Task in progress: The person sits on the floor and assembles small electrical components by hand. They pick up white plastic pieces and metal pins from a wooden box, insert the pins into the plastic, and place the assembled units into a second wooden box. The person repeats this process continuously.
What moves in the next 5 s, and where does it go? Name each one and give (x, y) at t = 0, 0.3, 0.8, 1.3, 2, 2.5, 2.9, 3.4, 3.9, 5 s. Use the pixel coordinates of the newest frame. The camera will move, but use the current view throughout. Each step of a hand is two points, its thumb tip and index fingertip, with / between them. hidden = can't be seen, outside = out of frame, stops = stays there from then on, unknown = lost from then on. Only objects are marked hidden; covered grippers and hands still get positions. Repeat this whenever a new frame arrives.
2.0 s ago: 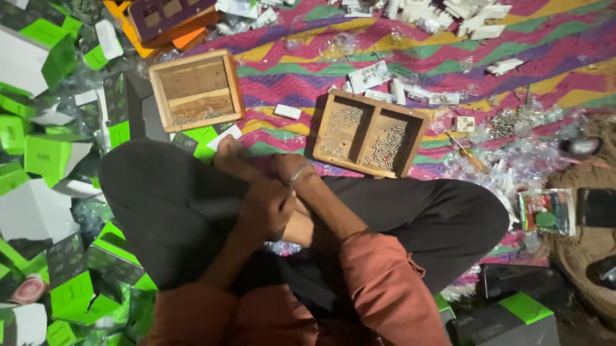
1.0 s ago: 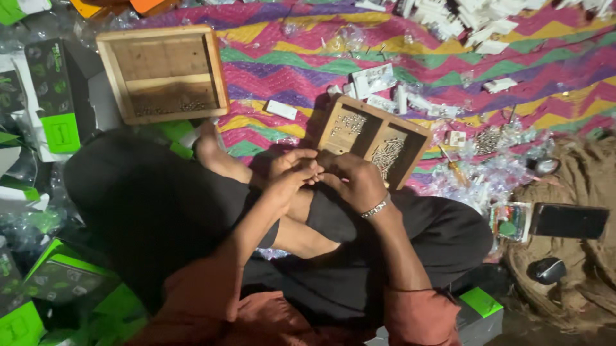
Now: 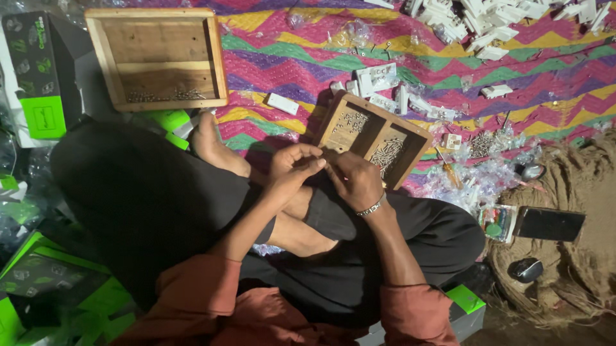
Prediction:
two-compartment wooden box: (373, 140) (373, 140) (373, 140) (373, 140) (373, 140) (373, 140) (373, 140) (373, 140) (373, 140) (360, 145)
left hand: (322, 162)/(321, 155) (321, 159)/(320, 160) (321, 159)/(320, 155) (319, 160)/(319, 161) (322, 162)/(317, 168) (319, 155)/(311, 174) (322, 158)/(317, 165) (318, 153)/(311, 167) (317, 154)/(317, 169) (314, 159)/(292, 124)
right hand: (327, 168)/(334, 164) (325, 165)/(329, 155) (328, 164)/(330, 161) (324, 164)/(326, 159) (325, 168)/(328, 160) (322, 173)/(323, 167) (325, 170)/(327, 163) (332, 163)/(334, 152) (379, 155)/(383, 152) (394, 152)/(407, 139)

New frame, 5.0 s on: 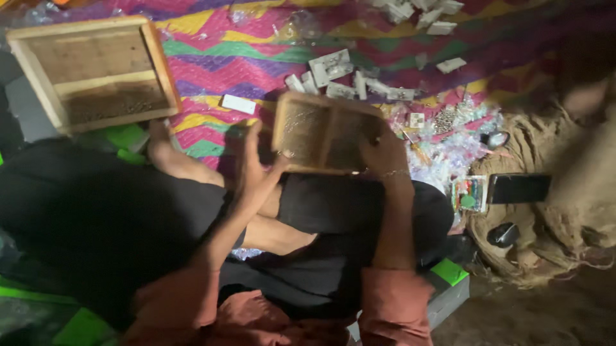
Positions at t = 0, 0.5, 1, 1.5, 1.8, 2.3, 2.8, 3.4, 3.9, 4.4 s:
two-compartment wooden box: (329, 135) (302, 137) (303, 137) (304, 138) (294, 136) (283, 129) (290, 137) (301, 129) (328, 130) (323, 136)
orange-sided wooden tray: (93, 74) (93, 74) (93, 74) (93, 74) (93, 74) (93, 74) (93, 74) (93, 74) (93, 74) (128, 77)
handful of small metal pins: (111, 111) (111, 111) (111, 111) (111, 111) (111, 111) (111, 111) (111, 111) (111, 111) (133, 114) (145, 115)
left hand: (286, 154)/(258, 122) (273, 151)/(243, 118) (276, 150)/(249, 117) (272, 149)/(244, 118) (266, 141)/(241, 115) (236, 126)/(232, 102) (239, 125)/(249, 117) (264, 122)/(253, 104) (194, 82)/(191, 67) (86, 40)/(57, 3)
right hand: (364, 136)/(375, 122) (388, 102)/(389, 99) (373, 96)/(375, 96) (336, 118)/(352, 96) (333, 114)/(344, 89) (329, 96)/(335, 81) (333, 110)/(340, 92) (349, 114)/(346, 93) (363, 110)/(371, 98) (354, 104)/(366, 86)

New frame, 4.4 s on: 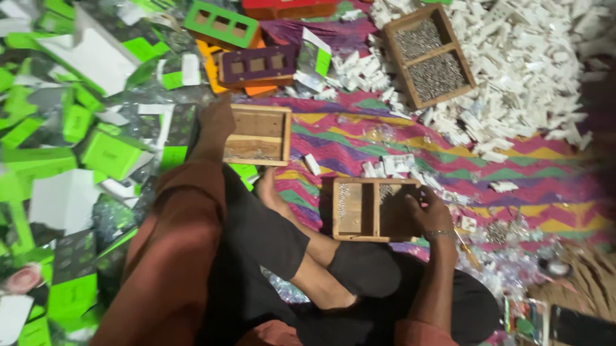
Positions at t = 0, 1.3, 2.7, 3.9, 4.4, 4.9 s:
orange-sided wooden tray: (250, 135) (312, 146) (419, 230) (362, 152) (260, 123) (258, 126)
handful of small metal pins: (252, 158) (323, 183) hidden (413, 210) (402, 206) (380, 220)
left hand: (234, 111)/(229, 89) (283, 160)/(290, 118) (331, 257)/(353, 225) (296, 191)/(294, 166) (241, 135)/(246, 126) (231, 133)/(212, 118)
right hand: (407, 197)/(420, 187) (343, 183)/(325, 176) (408, 197)/(402, 172) (386, 176)/(386, 167) (386, 184)/(374, 164) (381, 215)/(367, 198)

